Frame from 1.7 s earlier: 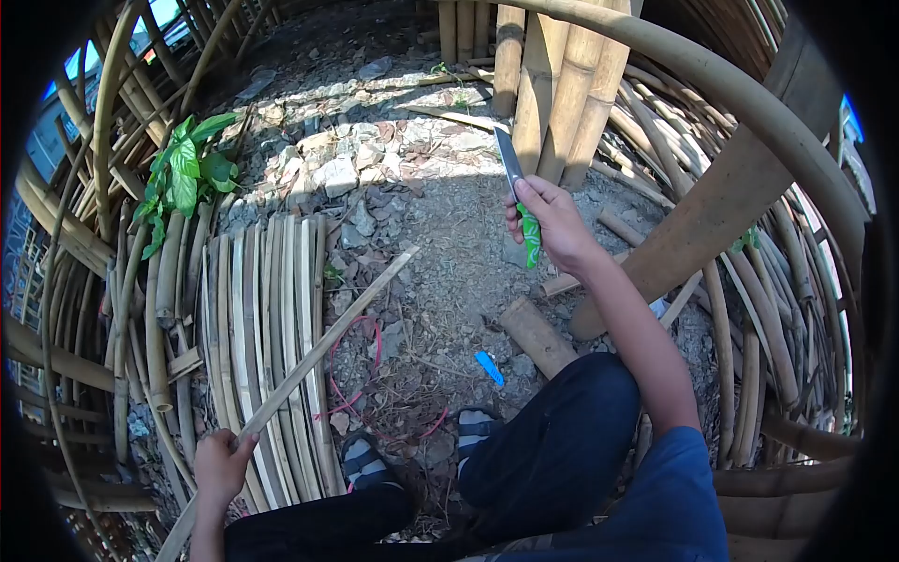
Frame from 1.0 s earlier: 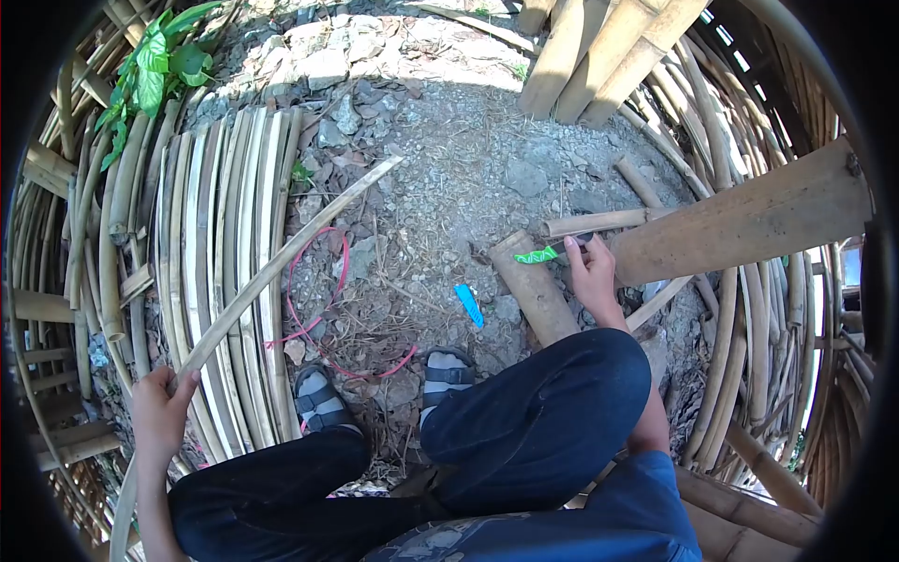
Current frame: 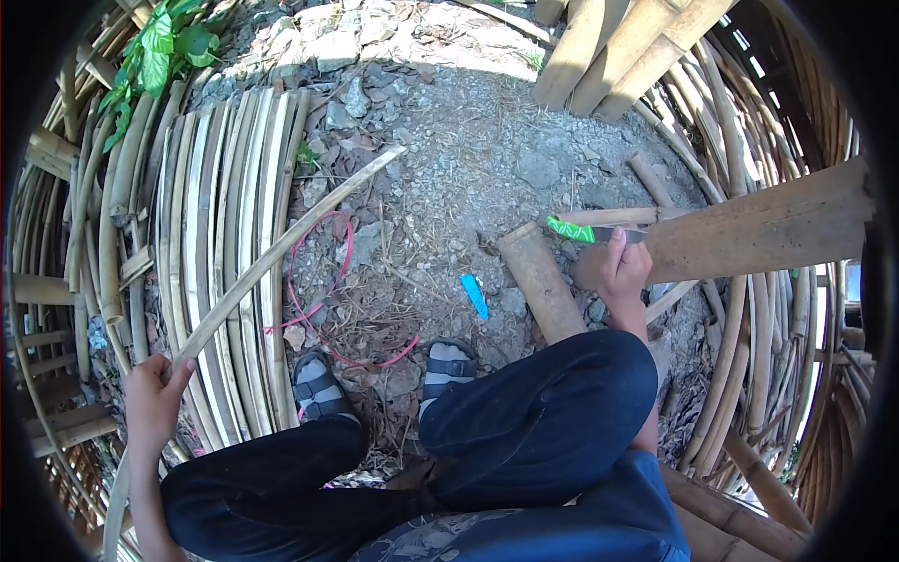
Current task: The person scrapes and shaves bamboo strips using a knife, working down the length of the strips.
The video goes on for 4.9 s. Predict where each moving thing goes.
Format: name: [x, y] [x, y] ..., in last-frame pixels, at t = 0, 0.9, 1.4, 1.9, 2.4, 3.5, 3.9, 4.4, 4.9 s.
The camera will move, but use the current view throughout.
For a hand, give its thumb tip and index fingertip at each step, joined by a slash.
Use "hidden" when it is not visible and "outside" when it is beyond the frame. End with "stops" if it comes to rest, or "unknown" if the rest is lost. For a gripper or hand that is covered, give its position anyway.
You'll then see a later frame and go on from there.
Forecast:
knife with green handle: [596, 235] [582, 248] [575, 253] [596, 246] [634, 245] [404, 459] [224, 386] [250, 384] [256, 399]
long flat bamboo strip: [232, 298] [234, 303] [232, 305] [239, 305] [219, 302] [133, 308] [173, 305] [216, 304] [225, 311]
left hand: [186, 364]/[168, 389] [187, 366]/[167, 394] [186, 366]/[167, 395] [191, 369]/[172, 396] [180, 367]/[164, 393] [128, 432]/[114, 422] [152, 443]/[137, 428] [173, 432]/[160, 411] [176, 439]/[162, 418]
right hand: [612, 232]/[609, 243] [594, 238]/[597, 259] [595, 241]/[595, 247] [611, 244]/[610, 255] [660, 243]/[648, 245] [392, 426]/[375, 463] [222, 419]/[235, 371] [227, 403]/[267, 386] [230, 417]/[275, 401]

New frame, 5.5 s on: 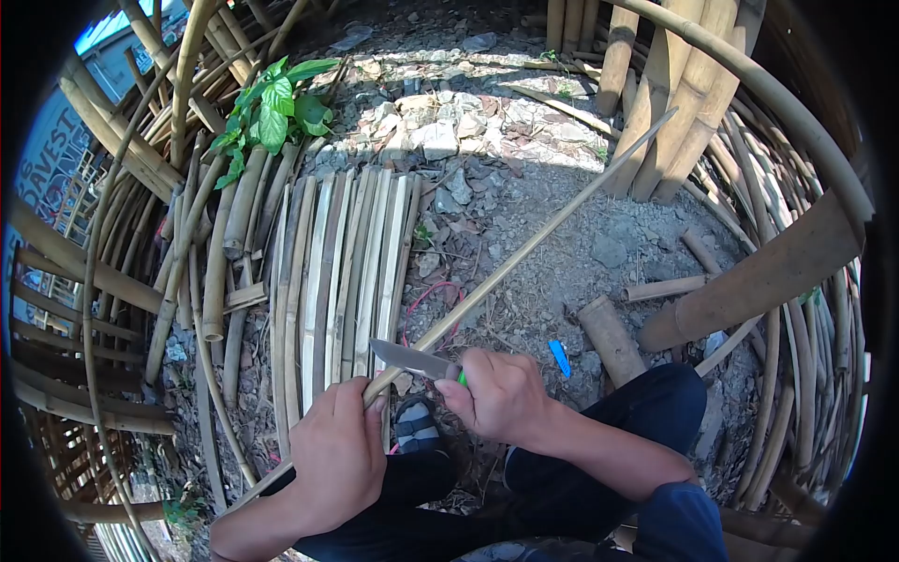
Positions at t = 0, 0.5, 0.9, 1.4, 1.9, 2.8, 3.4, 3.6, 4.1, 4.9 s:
knife with green handle: [457, 374] [502, 318] [581, 243] [512, 342] [559, 283] [575, 276] [514, 322] [533, 304] [592, 246] [608, 244]
long flat bamboo strip: [452, 316] [439, 304] [439, 310] [449, 312] [435, 315] [474, 307] [459, 296] [456, 295] [454, 298] [467, 292]
left hand: [375, 409]/[367, 389] [358, 402]/[354, 388] [348, 426]/[342, 411] [352, 426]/[346, 409] [346, 433]/[342, 416] [346, 400]/[353, 438] [341, 389]/[351, 435] [338, 389]/[348, 437] [335, 396]/[344, 443] [330, 404]/[334, 452]
right hand: [433, 385]/[470, 379] [482, 325]/[513, 327] [574, 255]/[591, 278] [487, 350]/[524, 346] [538, 293]/[561, 303] [569, 273]/[567, 306] [488, 327]/[523, 332] [511, 305]/[549, 314] [566, 244]/[595, 264] [594, 240]/[616, 260]

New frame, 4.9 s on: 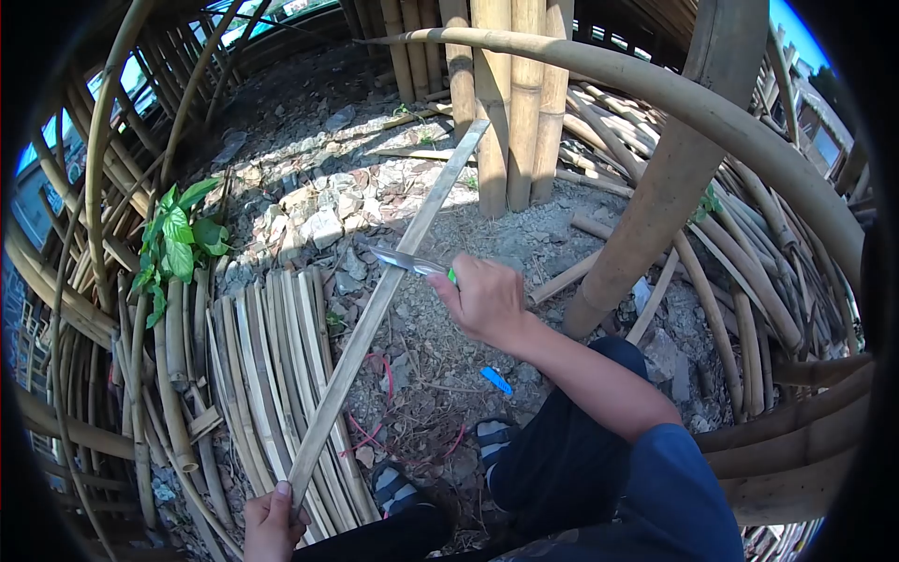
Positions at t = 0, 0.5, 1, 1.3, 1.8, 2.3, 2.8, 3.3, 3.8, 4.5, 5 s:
knife with green handle: [448, 273] [399, 354] [404, 328] [434, 271] [487, 181] [478, 160] [480, 157] [473, 177] [536, 167] [470, 155] [538, 155]
long flat bamboo strip: [353, 357] [347, 364] [338, 363] [341, 363] [352, 360] [344, 353] [348, 355] [353, 357] [367, 366] [341, 359] [318, 359]
left hand: [279, 478]/[298, 516] [291, 472]/[306, 513] [296, 468]/[301, 511] [297, 472]/[303, 514] [298, 474]/[302, 520] [295, 467]/[298, 512] [295, 472]/[299, 515] [296, 474]/[301, 518] [299, 495]/[299, 534] [288, 488]/[290, 526] [275, 488]/[284, 531]
right hand: [431, 276]/[463, 282] [382, 363]/[415, 357] [380, 348]/[416, 343] [412, 280]/[444, 287] [470, 183]/[497, 196] [465, 162]/[489, 177] [484, 152]/[492, 192] [465, 178]/[488, 192] [533, 163]/[545, 187] [464, 158]/[482, 177] [538, 157]/[550, 178]

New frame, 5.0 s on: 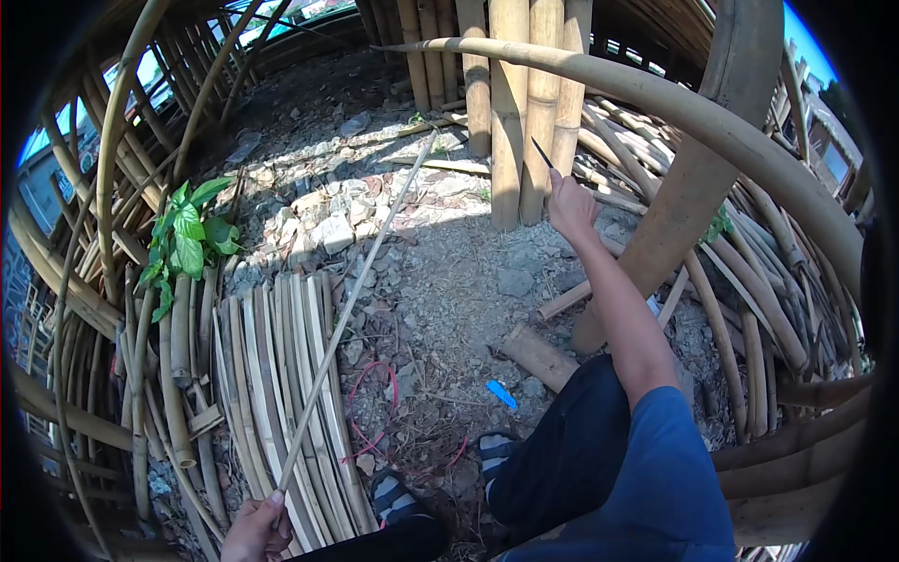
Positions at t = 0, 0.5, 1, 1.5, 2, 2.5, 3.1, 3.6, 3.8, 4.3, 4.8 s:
knife with green handle: [553, 170] [443, 212] [354, 440] [355, 425] [373, 377] [397, 345] [383, 366] [407, 317] [383, 375] [456, 207] [440, 246]
long flat bamboo strip: [324, 367] [331, 368] [332, 382] [328, 381] [320, 378] [335, 381] stops
left hand: [274, 492]/[281, 535] [290, 482]/[292, 512] [297, 472]/[298, 506] [294, 470]/[295, 504] [289, 470]/[286, 506] [296, 473]/[290, 509] [294, 469]/[289, 505] [294, 477]/[291, 513] stops
right hand: [553, 172]/[564, 193] [441, 214]/[456, 243] [345, 454]/[372, 439] [342, 439]/[372, 423] [356, 387]/[388, 379] [382, 356]/[412, 357] [370, 371]/[400, 362] [393, 325]/[423, 328] [372, 390]/[402, 383] [442, 218]/[466, 228] [430, 252]/[452, 254]

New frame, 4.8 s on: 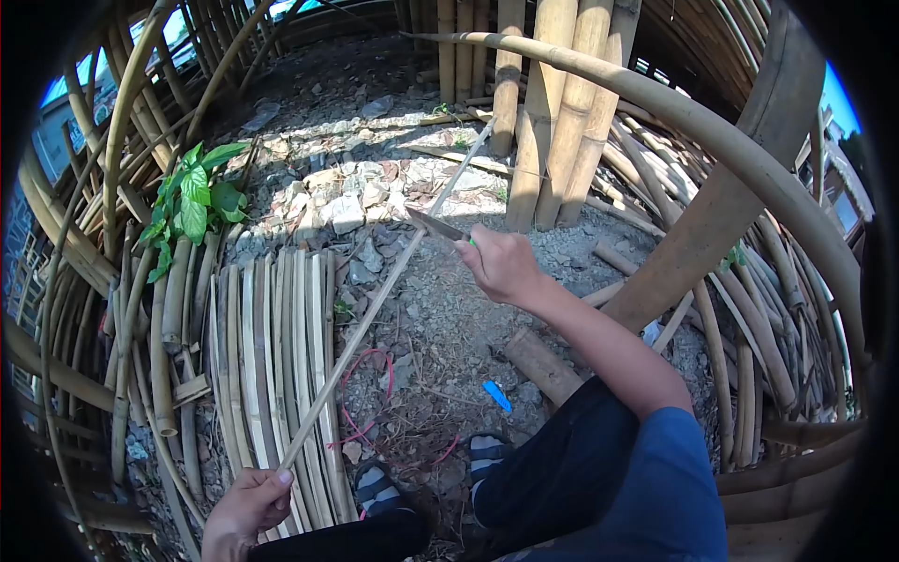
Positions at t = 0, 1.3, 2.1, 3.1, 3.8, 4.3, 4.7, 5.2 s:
knife with green handle: [468, 240] [518, 193] [519, 192] [557, 234] [360, 422] [361, 426] [410, 328] [394, 355]
long flat bamboo strip: [343, 362] [359, 365] [361, 365] [335, 358] [342, 371] [344, 369] [324, 376] [329, 376]
left hand: [288, 470]/[279, 505] [296, 477]/[285, 507] [295, 480]/[286, 513] [289, 467]/[284, 493] [302, 455]/[292, 480] [302, 457]/[290, 483] [290, 462]/[284, 486] [295, 461]/[288, 489]
right hand: [458, 245]/[478, 249] [512, 195]/[529, 206] [516, 193]/[519, 213] [551, 247]/[578, 253] [345, 438]/[376, 428] [349, 433]/[382, 429] [385, 346]/[416, 357] [376, 366]/[410, 369]

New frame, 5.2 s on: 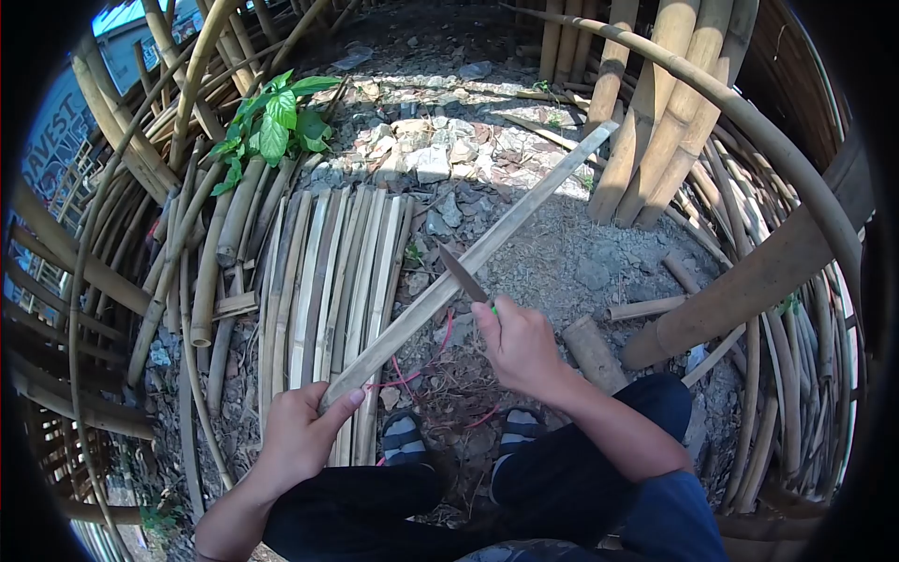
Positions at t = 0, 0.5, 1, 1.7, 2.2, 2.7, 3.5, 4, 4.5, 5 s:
knife with green handle: [490, 303] [498, 305] [569, 225] [607, 215] [585, 234] [585, 238] [582, 256] [605, 228] [647, 227] [650, 205]
long flat bamboo strip: [419, 311] [433, 310] [432, 298] [459, 307] [449, 309] [454, 305] [456, 311] [449, 318] [458, 306] [453, 316]
left hand: [360, 392]/[339, 421] [362, 400]/[344, 426] [356, 399]/[341, 431] [370, 407]/[353, 435] [365, 402]/[350, 429] [364, 406]/[352, 433] [364, 409]/[349, 437] [367, 410]/[351, 437] [360, 418]/[343, 447] [358, 422]/[341, 450]
right hand: [472, 310]/[499, 322] [485, 309]/[507, 324] [561, 222]/[579, 241] [599, 213]/[612, 229] [579, 233]/[591, 249] [578, 239]/[594, 252] [582, 252]/[589, 270] [601, 224]/[617, 235] [647, 226]/[647, 248] [631, 210]/[636, 224]

